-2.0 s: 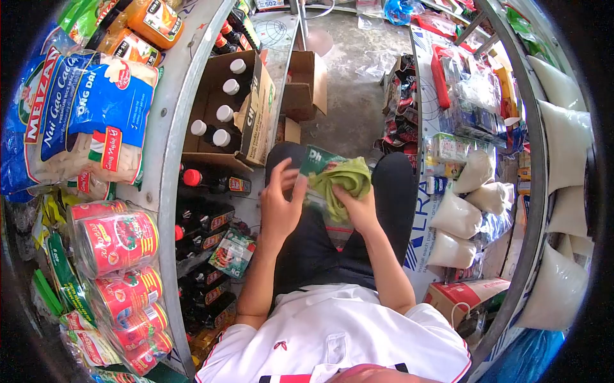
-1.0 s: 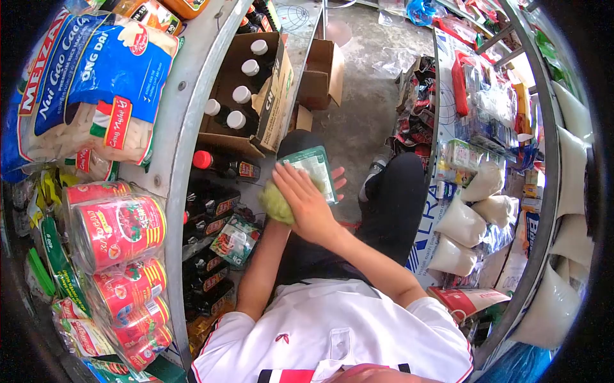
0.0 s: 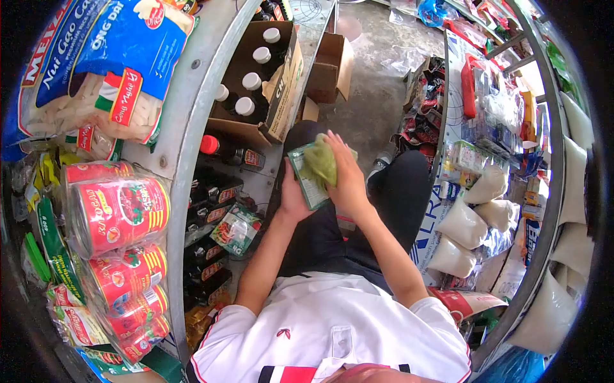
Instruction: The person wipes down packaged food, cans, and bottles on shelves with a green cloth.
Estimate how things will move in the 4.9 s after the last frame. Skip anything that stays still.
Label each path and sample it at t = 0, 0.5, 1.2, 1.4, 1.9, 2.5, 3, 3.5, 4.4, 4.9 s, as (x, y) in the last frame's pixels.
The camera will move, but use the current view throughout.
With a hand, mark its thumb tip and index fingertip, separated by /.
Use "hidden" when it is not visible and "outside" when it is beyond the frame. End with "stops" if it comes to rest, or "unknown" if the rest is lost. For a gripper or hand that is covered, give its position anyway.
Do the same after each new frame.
green cloth: (321, 161) (309, 151) (328, 146) (349, 157) (345, 168) (339, 167) (326, 182) (330, 193) hidden hidden
green Dh seasoning packet: (309, 176) (304, 180) (310, 176) (317, 175) (326, 192) (339, 183) (344, 173) hidden outside (126, 380)
left hand: (287, 157)/(319, 149) (283, 156)/(317, 147) (291, 161)/(317, 151) (298, 162)/(326, 156) (325, 178)/(334, 156) (337, 183)/(335, 160) (311, 176)/(331, 170) (318, 188)/(333, 179) (286, 182)/(305, 158) (298, 198)/(307, 172)
right hand: (329, 179)/(323, 140) (323, 170)/(316, 129) (330, 164)/(334, 129) (349, 165)/(354, 142) (343, 180)/(349, 159) (346, 195)/(350, 177) (385, 197)/(386, 188) unknown

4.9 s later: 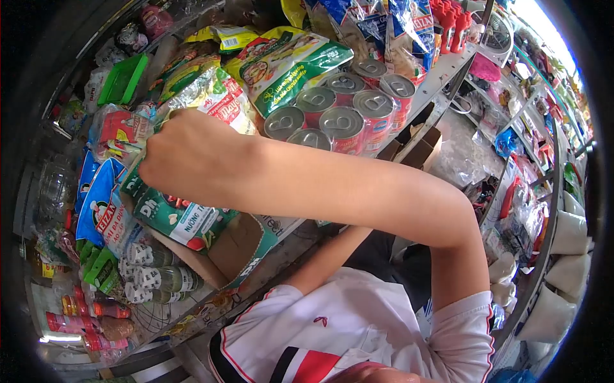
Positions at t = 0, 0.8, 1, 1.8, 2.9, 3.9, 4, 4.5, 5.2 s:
green cloth: hidden (412, 204) (410, 199) (433, 219) (426, 193) (432, 204) (433, 204) (429, 206) (407, 184)
green Dh seasoning packet: (178, 211) (198, 184) stops
green Dh seasoning packet: (326, 208) (326, 208) (326, 208) (326, 208) (326, 208) (326, 206) (325, 207) (321, 210) (401, 198)
left hand: (406, 195)/(413, 187) (406, 191)/(417, 196) (404, 202)/(412, 194) (431, 216)/(431, 191) (418, 190)/(418, 188) (343, 214)/(328, 221) (338, 221)/(323, 232) (323, 218)/(322, 227) (430, 211)/(425, 209)
right hand: (180, 173)/(180, 172) (438, 202)/(446, 182) (415, 219)/(429, 195) (437, 211)/(438, 209) (427, 198)/(424, 198) (439, 205)/(436, 201) (440, 205)/(438, 200) (436, 208)/(434, 203) (429, 203)/(413, 198)

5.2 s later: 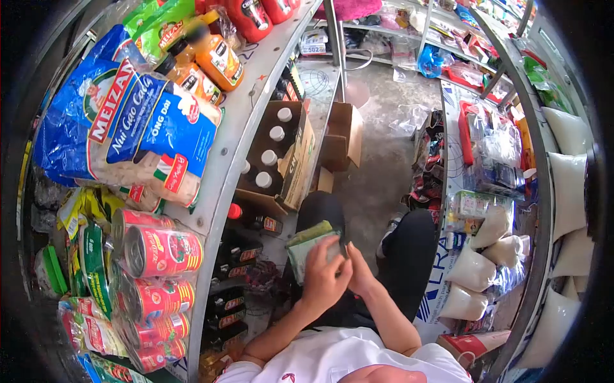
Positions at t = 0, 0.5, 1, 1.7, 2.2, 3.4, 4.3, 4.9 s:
green cloth: (311, 234) (346, 218) (344, 232) (360, 209) (354, 225) (341, 226) (375, 221) (340, 230)
green Dh seasoning packet: (311, 255) (349, 242) (343, 210) (339, 209) (337, 209) (326, 210) (347, 225) (341, 214)
left hand: (347, 263)/(340, 262) (351, 264)/(332, 224) (314, 222)/(346, 219) (319, 220)/(345, 217) (320, 218)/(346, 214) (313, 217)/(340, 210) (338, 227)/(352, 225) (322, 222)/(346, 209)
right hand: (349, 240)/(328, 242) (365, 235)/(354, 227) (324, 264)/(325, 236) (328, 226)/(325, 199) (326, 250)/(322, 223) (334, 251)/(329, 227) (367, 232)/(372, 219) (342, 246)/(345, 229)

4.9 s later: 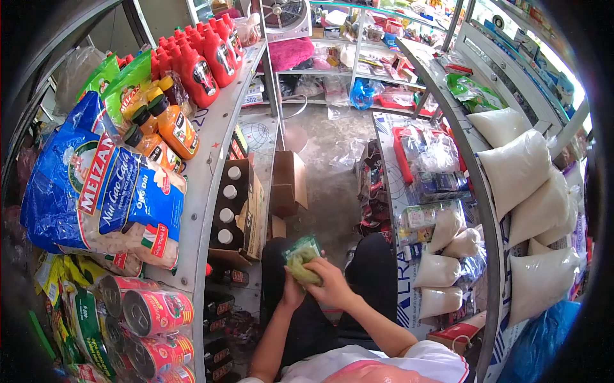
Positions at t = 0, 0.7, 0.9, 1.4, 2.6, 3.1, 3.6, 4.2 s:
green cloth: (303, 268) (297, 265) (299, 234) (291, 252) (316, 254) (321, 262) (317, 299) (307, 291)
green Dh seasoning packet: (301, 254) (295, 248) (298, 265) (304, 239) (304, 261) (307, 267) (317, 275) hidden
left hand: (285, 265)/(304, 250) (277, 257)/(304, 246) (279, 257)/(301, 248) (271, 261)/(291, 248) (282, 261)/(303, 246) (309, 269)/(315, 258) (319, 289)/(321, 268) (310, 289)/(312, 274)
right hand: (308, 282)/(307, 266) (297, 282)/(287, 258) (304, 251)/(295, 227) (293, 276)/(283, 249) (318, 270)/(317, 254) (324, 271)/(323, 251) (317, 268)/(313, 262) unknown

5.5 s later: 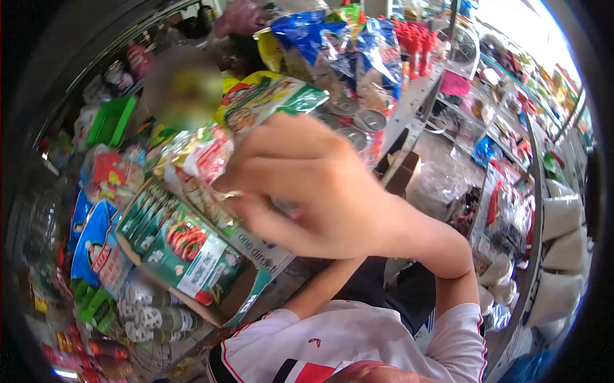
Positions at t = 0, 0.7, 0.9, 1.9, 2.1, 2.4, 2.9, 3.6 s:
green cloth: hidden (410, 235) (431, 221) (429, 173) (452, 135) (470, 94) (450, 97) (456, 93)
left hand: (399, 225)/(402, 219) (414, 227)/(414, 230) (438, 214)/(433, 220) (437, 164)/(424, 170) (460, 129)/(447, 131) (476, 89)/(463, 92) (458, 96)/(444, 99) (459, 90)/(450, 96)
right hand: (247, 204)/(241, 189) (496, 160)/(490, 156) (479, 161)/(475, 158) (474, 202)/(470, 205) (486, 169)/(482, 171) (491, 127)/(488, 129) (488, 36)/(488, 36) (476, 38)/(475, 39)

